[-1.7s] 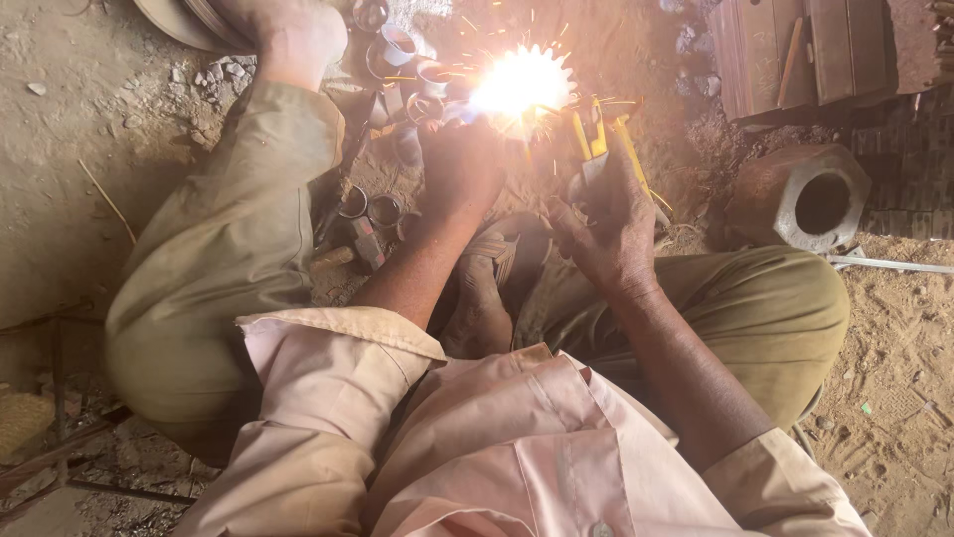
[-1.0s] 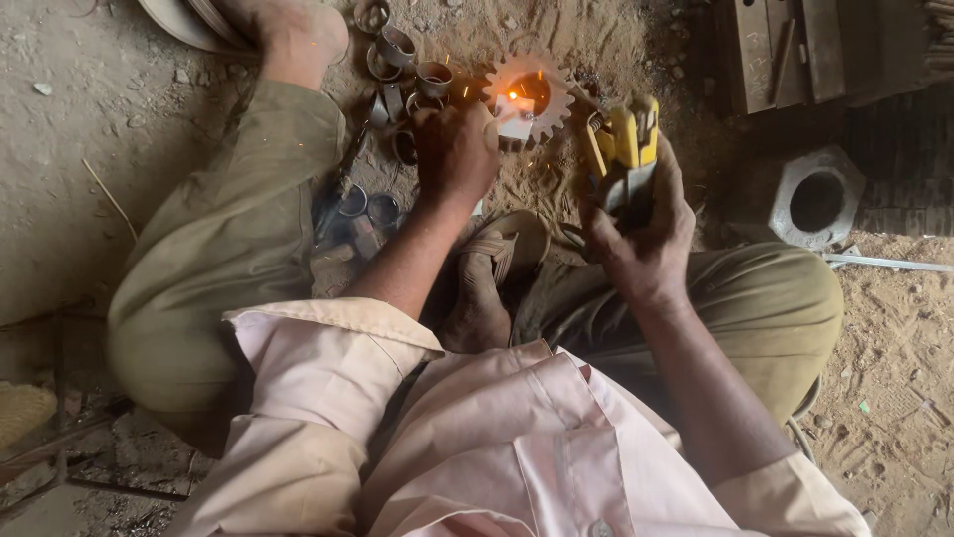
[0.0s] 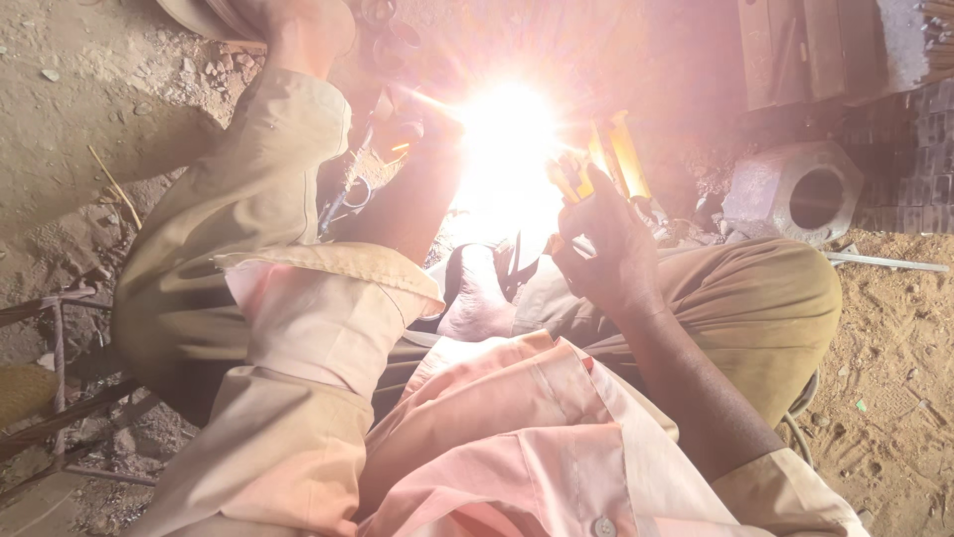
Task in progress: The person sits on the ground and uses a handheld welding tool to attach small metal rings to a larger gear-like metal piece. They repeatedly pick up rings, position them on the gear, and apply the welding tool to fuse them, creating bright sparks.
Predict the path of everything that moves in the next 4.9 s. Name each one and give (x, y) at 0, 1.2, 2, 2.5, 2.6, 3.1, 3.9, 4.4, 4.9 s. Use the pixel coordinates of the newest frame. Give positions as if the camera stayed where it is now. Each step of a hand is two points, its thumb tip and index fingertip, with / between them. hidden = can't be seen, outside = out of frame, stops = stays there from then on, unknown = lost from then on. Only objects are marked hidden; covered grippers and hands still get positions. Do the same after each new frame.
yellow electrode holder with welding rod: (575, 185) (728, 202) (722, 192) (727, 184) (726, 185) (744, 190) (790, 199) (775, 201) (760, 194)
short steel ring: hidden hidden hidden (462, 102) (499, 106) stops
left hand: (487, 99)/(489, 102) (483, 42)/(486, 31) (419, 61)/(420, 50) (482, 111)/(471, 110) (499, 133)/(492, 124) (509, 129)/(483, 72) (447, 205)/(456, 194) (452, 213)/(458, 201) (443, 205)/(433, 176)
right hand: (559, 240)/(581, 170) (669, 237)/(730, 184) (665, 229)/(708, 188) (671, 221)/(712, 181) (671, 222)/(713, 181) (684, 219)/(738, 184) (727, 219)/(765, 200) (716, 213)/(748, 203) (703, 213)/(731, 202)

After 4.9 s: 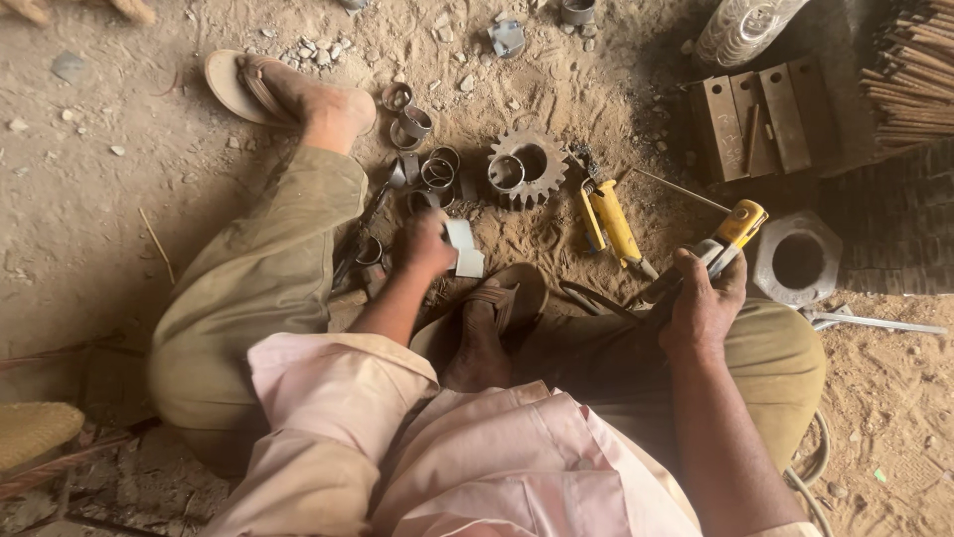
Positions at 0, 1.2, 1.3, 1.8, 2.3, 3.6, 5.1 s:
yellow electrode holder with welding rod: (730, 239) (715, 230) (715, 228) (716, 228) (698, 218) (589, 190) (583, 191)
small square metal plate: (459, 234) (502, 171) (502, 170) (501, 169) (509, 163) stops
left hand: (454, 251)/(445, 226) (506, 198)/(482, 165) (504, 196)/(481, 163) (499, 196)/(467, 153) (483, 136)/(479, 125) (500, 129)/(497, 129) (505, 126)/(502, 126)
right hand: (683, 255)/(707, 245) (672, 249)/(695, 234) (671, 251)/(692, 237) (671, 249)/(693, 236) (645, 253)/(690, 214) (554, 234)/(601, 175) (551, 237)/(595, 175)

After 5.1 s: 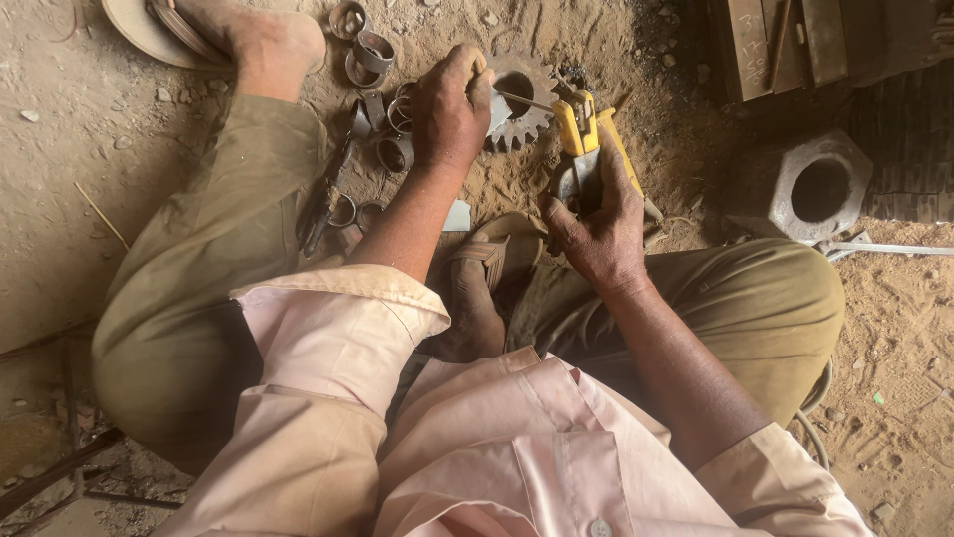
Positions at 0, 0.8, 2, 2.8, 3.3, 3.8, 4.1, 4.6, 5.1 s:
yellow electrode holder with welding rod: (580, 143) (590, 141) (508, 206) (504, 202) (525, 214) (530, 203) (532, 201) (568, 180) (576, 179)
right hand: (545, 200)/(593, 123) (556, 198)/(605, 124) (529, 250)/(521, 181) (530, 241)/(521, 179) (543, 259)/(544, 189) (544, 249)/(551, 178) (546, 249)/(552, 178) (553, 244)/(563, 209) (561, 237)/(592, 164)

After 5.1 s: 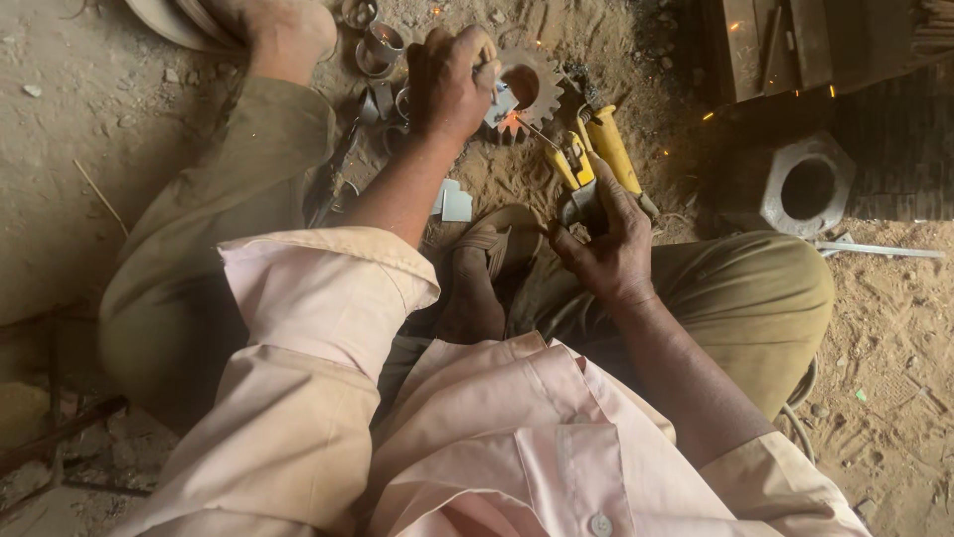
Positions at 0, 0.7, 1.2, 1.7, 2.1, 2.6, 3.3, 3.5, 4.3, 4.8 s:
yellow electrode holder with welding rod: (577, 173) (620, 156) (566, 182) (553, 186) (554, 185) (585, 138) (555, 136) (549, 135) (685, 169) (688, 177)
short steel ring: hidden hidden hidden hidden hidden hidden hidden hidden (496, 106) outside
small square metal plate: (502, 104) (502, 104) (502, 104) (500, 107) (498, 109) (495, 112) hidden hidden (497, 98) outside
left hand: (494, 66)/(485, 57) (494, 67)/(484, 60) (489, 70)/(479, 65) (489, 81)/(482, 70) (487, 74)/(484, 53) (476, 107)/(471, 104) (472, 104)/(470, 103) (472, 101)/(470, 100) (475, 104)/(474, 102) (431, 20)/(427, 14)
right hand: (560, 231)/(593, 158) (586, 203)/(625, 158) (547, 238)/(587, 161) (538, 237)/(564, 168) (542, 235)/(566, 166) (547, 194)/(602, 117) (529, 193)/(560, 142) (524, 196)/(553, 147) (626, 215)/(685, 156) (636, 221)/(683, 167)

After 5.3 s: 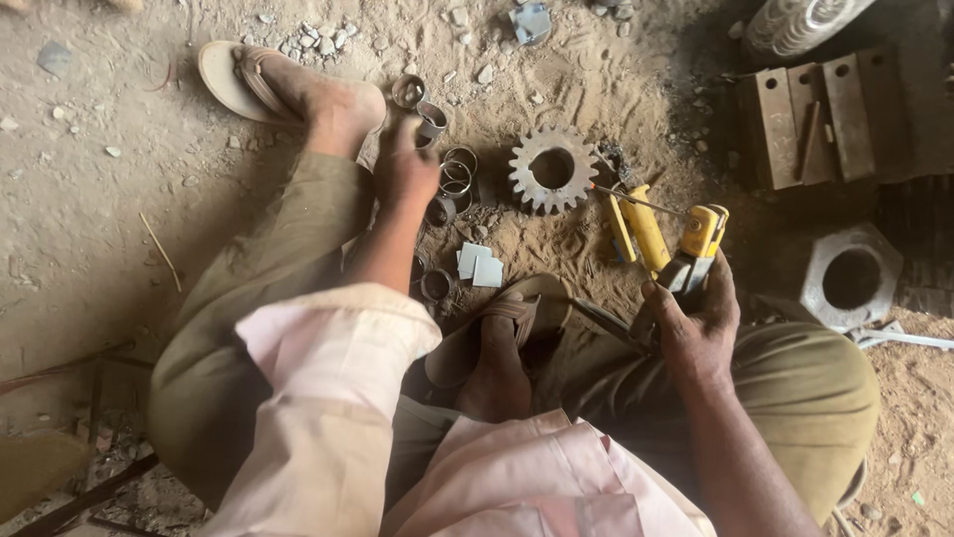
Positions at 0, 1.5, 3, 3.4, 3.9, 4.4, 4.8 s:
yellow electrode holder with welding rod: (696, 248) (723, 242) (711, 241) stops
short steel ring: (428, 124) (516, 188) (519, 194) (519, 196) (531, 189) (521, 192) (519, 196)
small square metal plate: (474, 261) (487, 275) (527, 187) stops
left hand: (427, 150)/(418, 127) (460, 274)/(474, 260) (533, 214)/(508, 173) (536, 219)/(506, 166) (498, 208)/(486, 147) (514, 215)/(501, 179) (519, 218)/(506, 180)
right hand: (651, 286)/(694, 241) (675, 275)/(706, 242) (664, 271)/(696, 238) stops

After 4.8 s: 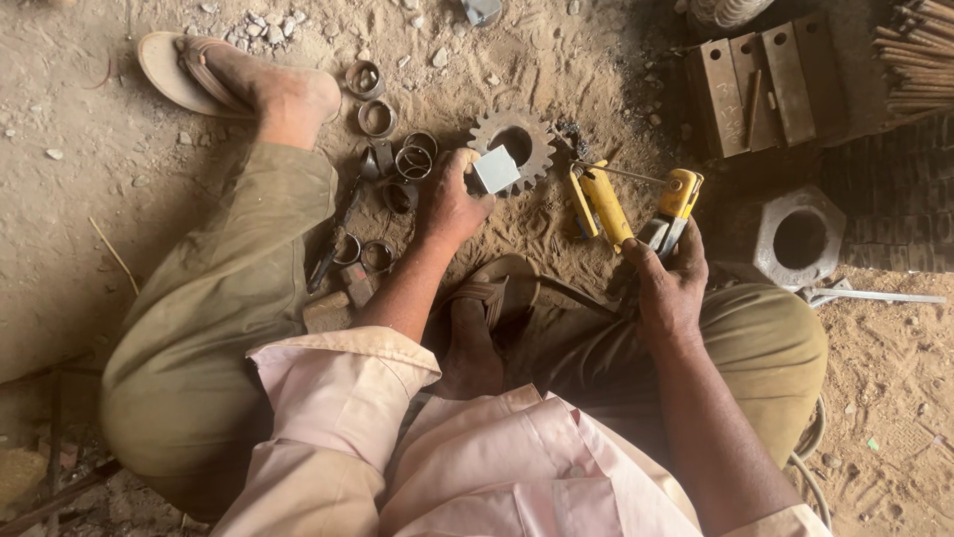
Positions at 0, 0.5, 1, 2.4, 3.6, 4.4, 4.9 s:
yellow electrode holder with welding rod: (675, 210) (672, 208) (674, 206) (676, 205) (559, 243) (573, 235) (582, 230)
left hand: (491, 198)/(475, 161) (492, 198)/(476, 162) (489, 198)/(476, 158) (498, 200)/(471, 142) (485, 140)/(487, 136) (495, 161)/(492, 133) (489, 135)/(488, 132)
right hand: (630, 245)/(660, 209) (630, 245)/(659, 207) (630, 242)/(664, 203) (632, 242)/(664, 204) (544, 295)/(576, 223) (541, 288)/(554, 254) (552, 284)/(594, 211)

